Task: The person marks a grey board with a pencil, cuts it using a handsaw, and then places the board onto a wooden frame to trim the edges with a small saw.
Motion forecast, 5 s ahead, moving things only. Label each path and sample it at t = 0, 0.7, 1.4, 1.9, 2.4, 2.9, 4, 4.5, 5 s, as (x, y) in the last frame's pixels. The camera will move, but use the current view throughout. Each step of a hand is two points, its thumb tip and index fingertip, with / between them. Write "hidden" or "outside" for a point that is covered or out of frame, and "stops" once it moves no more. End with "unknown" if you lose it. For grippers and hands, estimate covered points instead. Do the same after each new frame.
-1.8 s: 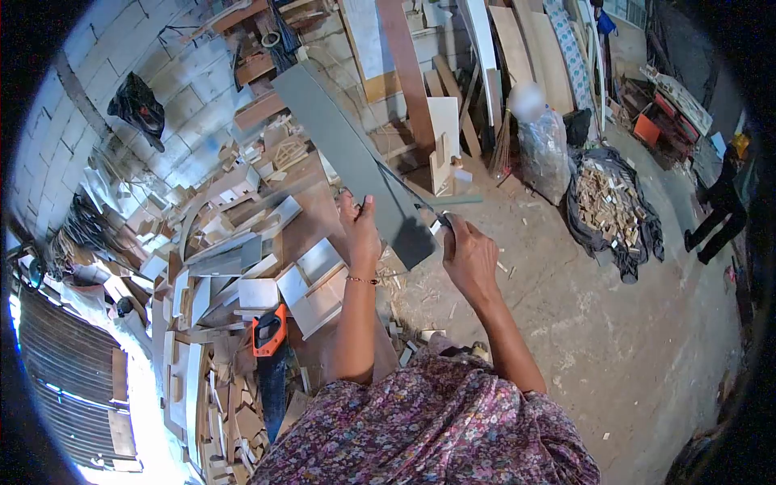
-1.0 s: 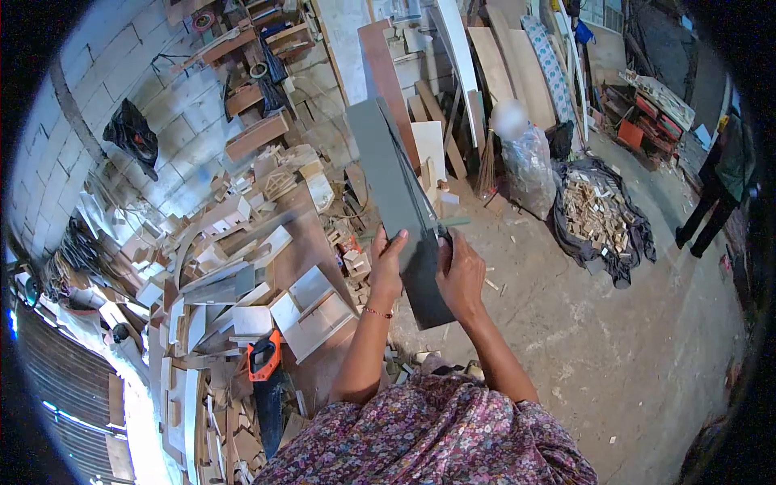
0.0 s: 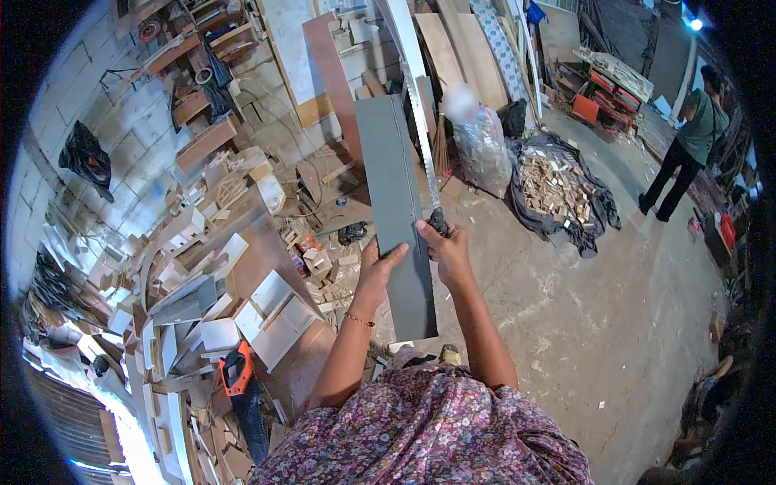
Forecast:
long grey board: (398, 216) (394, 236) (391, 255) (396, 261) (391, 257) (403, 243) (338, 255) (282, 290) (284, 297)
small narrow saw with black handle: (428, 167) (417, 166) (402, 166) (405, 159) (403, 178) (432, 164) (354, 219) (305, 275) (300, 293)
left hand: (407, 246)/(402, 231) (401, 236)/(401, 233) (392, 232)/(391, 231) (401, 240)/(396, 232) (395, 231)/(394, 229) (408, 264)/(406, 257) (344, 265)/(346, 266) (278, 289)/(280, 302) (279, 293)/(278, 308)
right hand: (421, 223)/(424, 232) (416, 229)/(420, 238) (407, 231)/(415, 242) (407, 228)/(414, 238) (409, 234)/(416, 242) (423, 214)/(431, 228) (364, 265)/(373, 273) (332, 298)/(340, 299) (326, 312)/(335, 310)

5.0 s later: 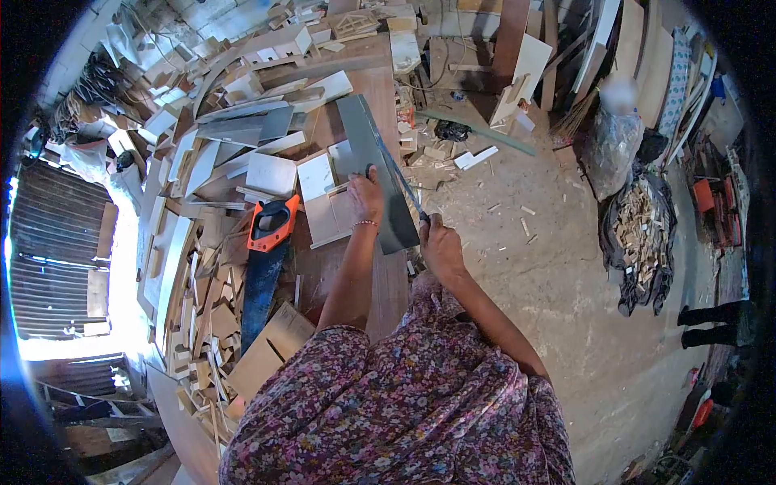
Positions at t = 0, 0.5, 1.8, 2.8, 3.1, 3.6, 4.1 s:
left hand: (375, 166)/(362, 181) (373, 170)/(360, 185) (375, 169)/(358, 168) (377, 169)/(356, 161) (370, 155)/(363, 168) (371, 155)/(361, 166) (376, 138)/(348, 139)
right hand: (424, 224)/(433, 225) (424, 238)/(431, 240) (419, 234)/(422, 229) (418, 221)/(424, 217) (413, 219)/(419, 218) (410, 214)/(415, 213) (411, 213)/(417, 217)

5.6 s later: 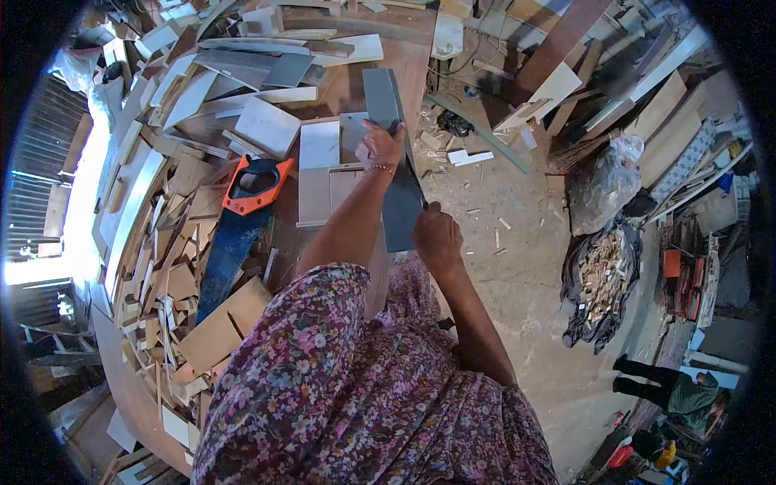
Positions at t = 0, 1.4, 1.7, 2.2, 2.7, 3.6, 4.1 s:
small narrow saw with black handle: (417, 182) (420, 183) (417, 156) (420, 154) (422, 167) (416, 150) (415, 149)
left hand: (403, 128)/(361, 122) (410, 128)/(377, 123) stops
right hand: (425, 221)/(432, 215) (414, 238)/(430, 212) (410, 208)/(412, 201) (412, 198)/(410, 204) (423, 219)/(432, 189) (408, 196)/(407, 200) (405, 190)/(405, 194)

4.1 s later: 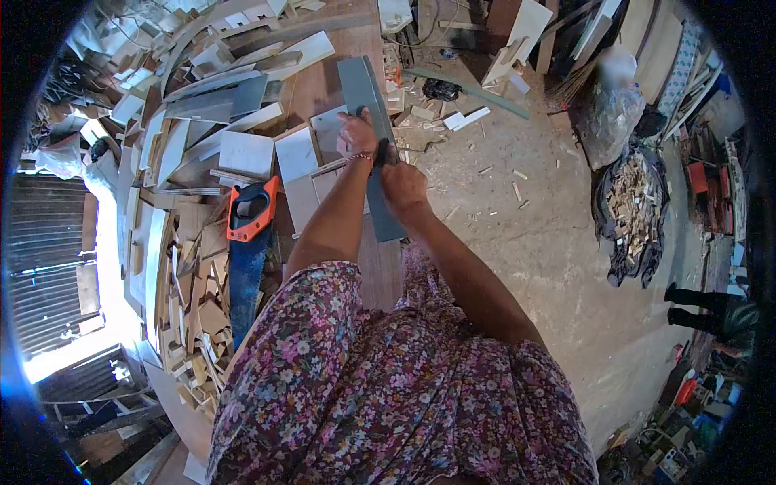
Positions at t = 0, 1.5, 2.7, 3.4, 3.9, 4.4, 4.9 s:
small narrow saw with black handle: (383, 130) (395, 162) (394, 154) (395, 164) (388, 146) (387, 143) (384, 136)
left hand: (366, 109)/(338, 116) (364, 109)/(343, 118) (369, 143)/(351, 128) (372, 143)/(353, 130) (385, 149)/(352, 128) (374, 145)/(351, 130) (372, 143)/(352, 131)
right hand: (385, 173)/(388, 177) (401, 207)/(405, 211) (409, 198)/(407, 179) (386, 198)/(391, 201) (384, 184)/(390, 164) (391, 184)/(396, 151) (391, 168)/(395, 140)

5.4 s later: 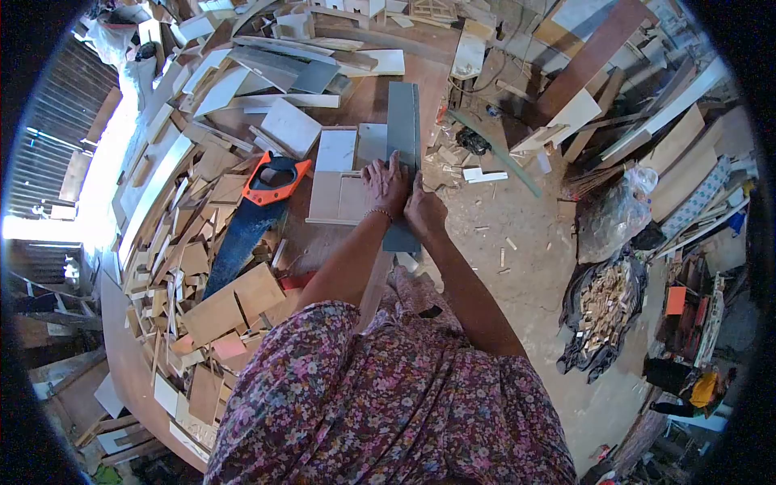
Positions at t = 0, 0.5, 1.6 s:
small narrow saw with black handle: (418, 167) (421, 183) (417, 180)
right hand: (412, 198)/(423, 173) (414, 222)/(426, 192) (410, 215)/(421, 185)

